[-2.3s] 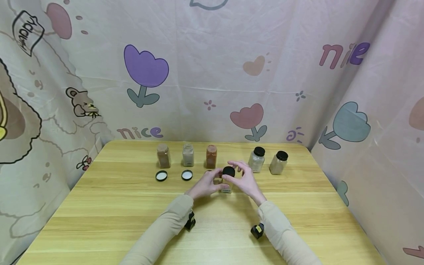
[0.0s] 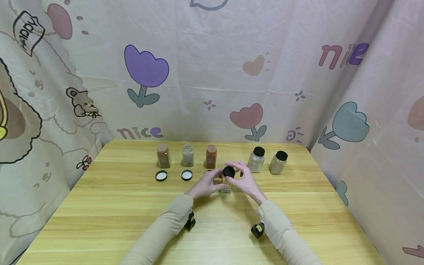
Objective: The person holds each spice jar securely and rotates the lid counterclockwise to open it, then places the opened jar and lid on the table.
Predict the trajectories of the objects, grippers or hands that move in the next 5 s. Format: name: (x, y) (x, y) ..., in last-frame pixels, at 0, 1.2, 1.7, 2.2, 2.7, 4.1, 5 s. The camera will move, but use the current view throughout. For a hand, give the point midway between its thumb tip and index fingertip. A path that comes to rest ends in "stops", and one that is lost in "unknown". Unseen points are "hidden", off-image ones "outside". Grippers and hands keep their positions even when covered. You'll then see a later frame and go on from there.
yellow spice jar: (227, 183) (227, 181) (228, 180) (228, 179) (227, 175) (232, 158) (232, 155)
black lid of yellow spice jar: (229, 172) (238, 169) (240, 170) (243, 172) (245, 176) (242, 179) (237, 177)
left hand: (225, 181) (225, 181) (225, 181) (225, 179) (224, 175) (228, 157) (222, 154)
right hand: (221, 172) (233, 165) (237, 166) (241, 169) (242, 173) (238, 179) (234, 177)

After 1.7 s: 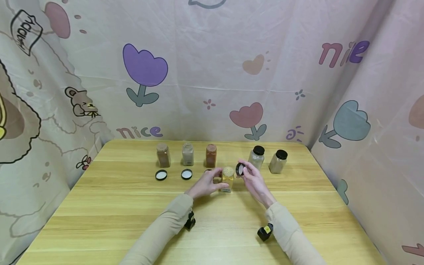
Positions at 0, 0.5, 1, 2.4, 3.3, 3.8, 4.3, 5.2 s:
yellow spice jar: (227, 180) (228, 178) (227, 175) (232, 157) stops
black lid of yellow spice jar: (240, 169) (243, 172) (245, 175) (241, 178) (237, 176) (235, 176) (233, 175) (232, 175)
left hand: (225, 180) (224, 179) (224, 174) (228, 157) (222, 153) (217, 159) (212, 167) (218, 167)
right hand: (236, 165) (240, 168) (241, 172) (238, 178) (233, 176) (232, 175) (230, 175) (243, 173)

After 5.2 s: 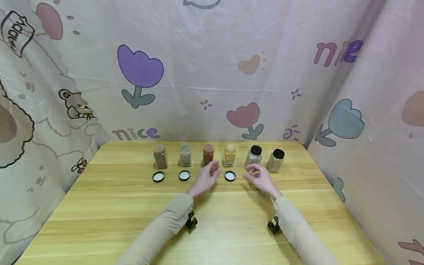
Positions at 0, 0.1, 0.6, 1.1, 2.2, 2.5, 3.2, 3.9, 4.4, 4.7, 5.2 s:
white spice jar: (253, 159) (253, 159) (253, 159) (253, 159) (254, 162) (256, 169) (249, 186) (225, 192) stops
black lid of white spice jar: (256, 150) (256, 150) (256, 150) (256, 150) (257, 153) (258, 159) (252, 176) (226, 181) stops
left hand: (215, 168) (217, 168) (233, 165) (243, 160) (251, 158) (252, 166) (244, 184) (219, 192) stops
right hand: (241, 173) (246, 171) (266, 165) (273, 164) (274, 164) (274, 165) (267, 167) (252, 171) (235, 174) (223, 179) (215, 183)

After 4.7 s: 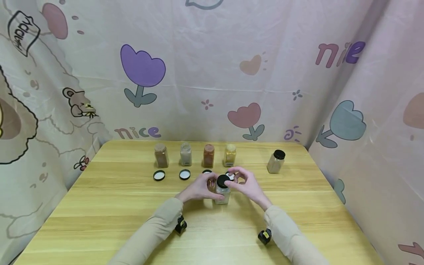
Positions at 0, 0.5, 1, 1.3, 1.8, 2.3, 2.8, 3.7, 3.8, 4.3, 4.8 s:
right hand: (223, 178) (215, 182) stops

